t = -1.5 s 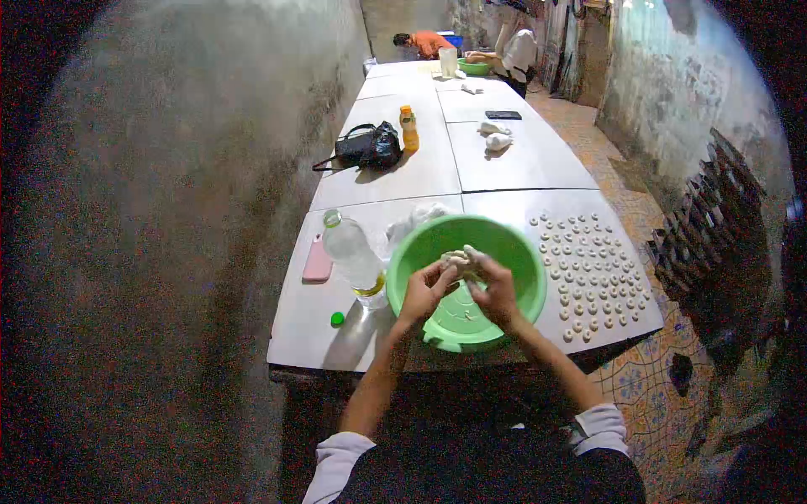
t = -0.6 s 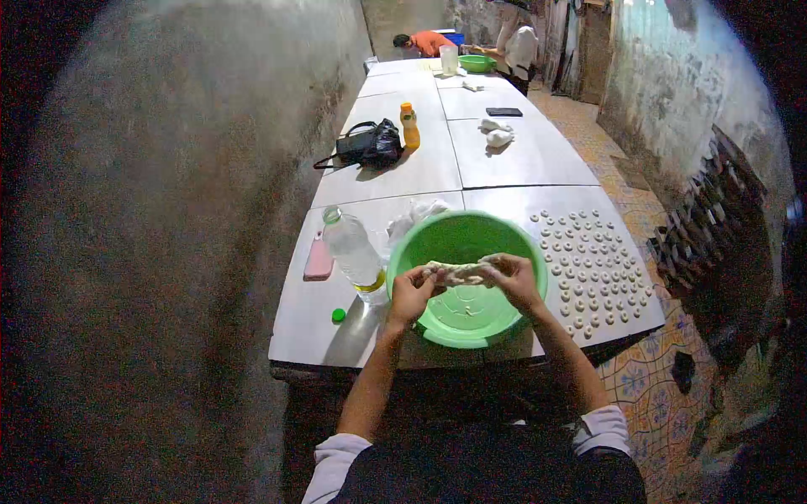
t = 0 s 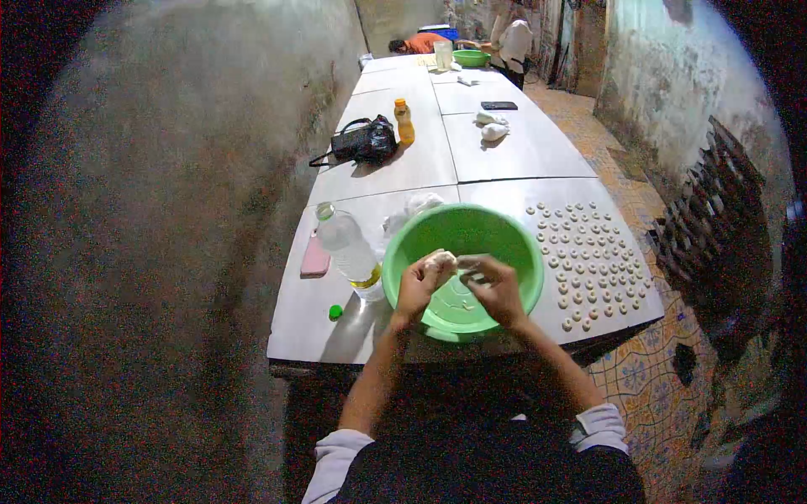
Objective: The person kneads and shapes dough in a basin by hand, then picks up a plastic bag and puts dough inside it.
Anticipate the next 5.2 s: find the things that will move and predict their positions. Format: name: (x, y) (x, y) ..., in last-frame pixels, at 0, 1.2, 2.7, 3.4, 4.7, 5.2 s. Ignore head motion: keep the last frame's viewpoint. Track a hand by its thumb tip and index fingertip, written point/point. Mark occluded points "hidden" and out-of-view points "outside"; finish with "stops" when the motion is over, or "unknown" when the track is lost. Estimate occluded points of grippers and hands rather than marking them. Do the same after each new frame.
lump of white dough: (441, 262) (450, 258) (465, 256) (460, 238) (426, 258) (456, 260)
left hand: (440, 257)/(444, 248) (446, 256)/(450, 249) (424, 249)/(455, 256) (401, 256)/(415, 250) (411, 297)/(404, 283) (411, 294)/(400, 274)
right hand: (465, 282)/(460, 254) (457, 286)/(453, 254) (463, 262)/(456, 243) (450, 226)/(443, 231) (417, 263)/(422, 263) (459, 277)/(450, 273)

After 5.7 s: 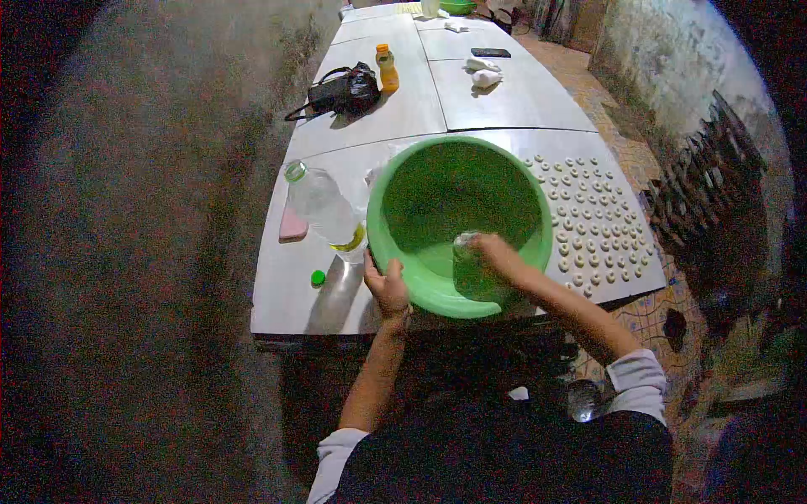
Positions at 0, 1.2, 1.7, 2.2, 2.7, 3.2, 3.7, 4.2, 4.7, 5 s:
lump of white dough: (467, 244) (454, 280) (467, 287) (485, 225) (481, 213) (459, 233) (440, 237) (450, 241) (453, 243) (449, 249)
left hand: (393, 254)/(381, 235) (398, 255)/(381, 234) (403, 256)/(384, 234) (393, 269)/(376, 253) (379, 287)/(340, 271) (405, 247)/(373, 221) (419, 252)/(416, 225) (422, 258)/(420, 228) stops
right hand: (470, 245)/(462, 239) (461, 276)/(457, 272) (470, 282)/(471, 275) (480, 192)/(469, 201) (470, 169)/(464, 194) (470, 183)/(446, 183) (429, 259)/(427, 236) (441, 233)/(445, 230) (448, 229)/(455, 237) (442, 233)/(451, 246)

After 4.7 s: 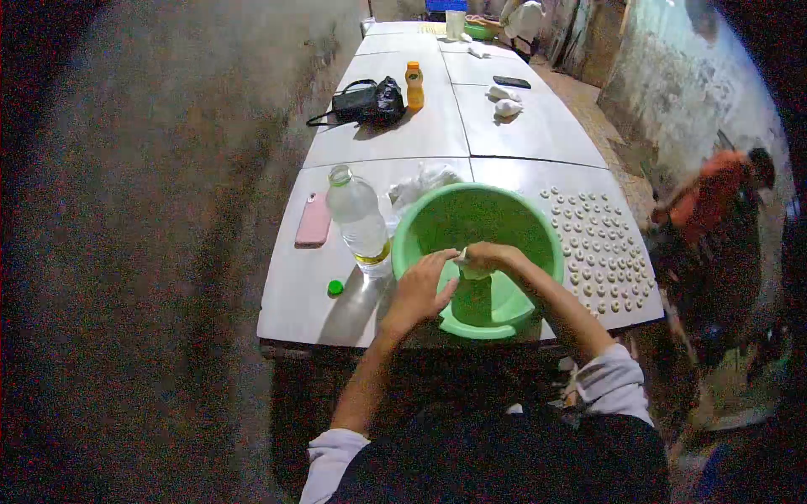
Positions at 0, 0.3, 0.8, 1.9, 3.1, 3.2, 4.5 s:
left hand: (455, 279)/(453, 252) (456, 279)/(454, 252) (454, 268)/(449, 241) (505, 267)/(496, 239) (487, 257)/(483, 245) stops
right hand: (466, 251)/(471, 259) (468, 254)/(473, 267) (490, 216)/(473, 250) (557, 215)/(511, 246) (548, 220)/(503, 244) (549, 220)/(503, 243) (544, 222)/(494, 230)

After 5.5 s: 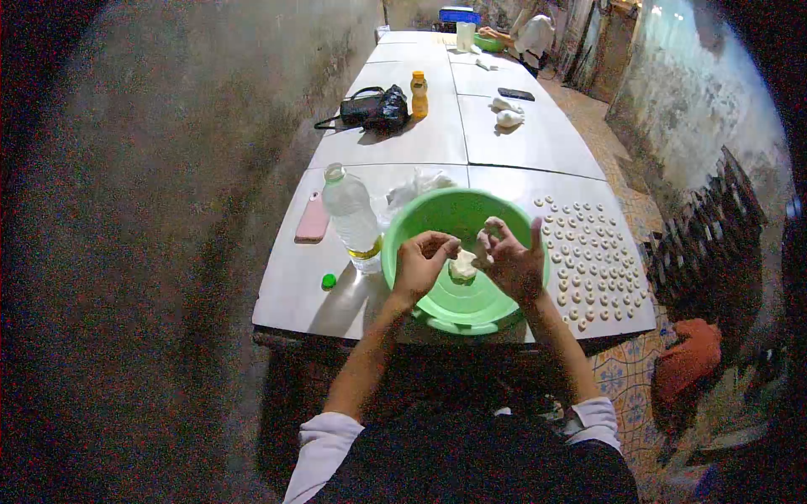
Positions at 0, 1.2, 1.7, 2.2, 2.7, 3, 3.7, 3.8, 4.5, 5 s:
left hand: (456, 240)/(456, 240) (485, 260)/(486, 238) (477, 258)/(480, 245) (473, 259)/(469, 250) (468, 256)/(460, 238) (464, 255)/(462, 246) (456, 240)/(456, 238) (456, 238)/(454, 238) (462, 253)/(465, 246) (464, 264)/(467, 253)
right hand: (540, 215)/(490, 219) (547, 219)/(504, 197) (542, 226)/(504, 200) (541, 228)/(504, 201) (540, 224)/(504, 205) (541, 221)/(498, 210) (556, 226)/(504, 215) (563, 225)/(512, 213) stops

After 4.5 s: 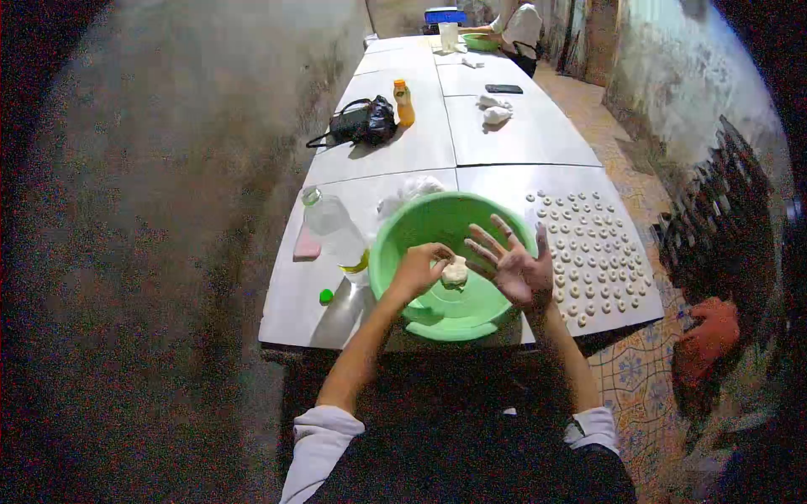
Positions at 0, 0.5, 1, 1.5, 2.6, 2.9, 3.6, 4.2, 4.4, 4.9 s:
left hand: (447, 259)/(449, 252) (452, 270)/(454, 258) (448, 268)/(453, 253) (456, 268)/(462, 253) (434, 255)/(432, 246) (443, 274)/(444, 264) (428, 262)/(435, 266) (452, 255)/(453, 233) (458, 278)/(461, 253) (446, 258)/(452, 255)
right hand: (545, 222)/(494, 211) (545, 224)/(493, 215) (544, 225)/(495, 216) (547, 223)/(482, 219) (450, 300)/(444, 258) unknown

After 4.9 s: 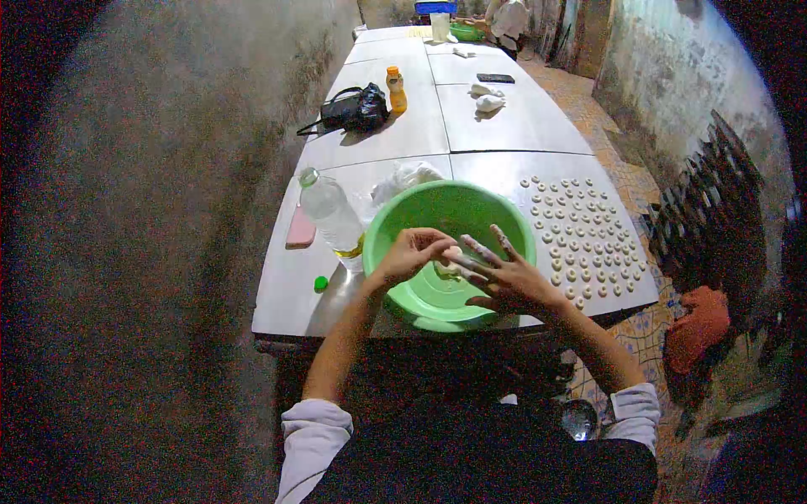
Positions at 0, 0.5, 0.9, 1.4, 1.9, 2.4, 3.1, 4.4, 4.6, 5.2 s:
lump of white dough: (448, 265) (448, 265) (448, 265) (448, 265) (448, 265) (448, 261) (412, 260) (449, 304) (465, 308) (446, 251)
left hand: (447, 240)/(453, 237) (455, 231)/(457, 218) (459, 245)/(461, 245) (448, 242)/(449, 243) (439, 233)/(441, 222) (421, 257)/(423, 244) (383, 281)/(354, 248) (388, 277)/(365, 246) (391, 277)/(371, 251) (431, 236)/(414, 218)
right hand: (471, 300)/(455, 264) (453, 305)/(444, 270) (446, 306)/(441, 275) (461, 301)/(450, 276) (462, 289)/(457, 269) (443, 261)/(439, 257) (416, 267)/(412, 263) (452, 311)/(444, 310) (461, 309)/(456, 306) (461, 238)/(451, 231)

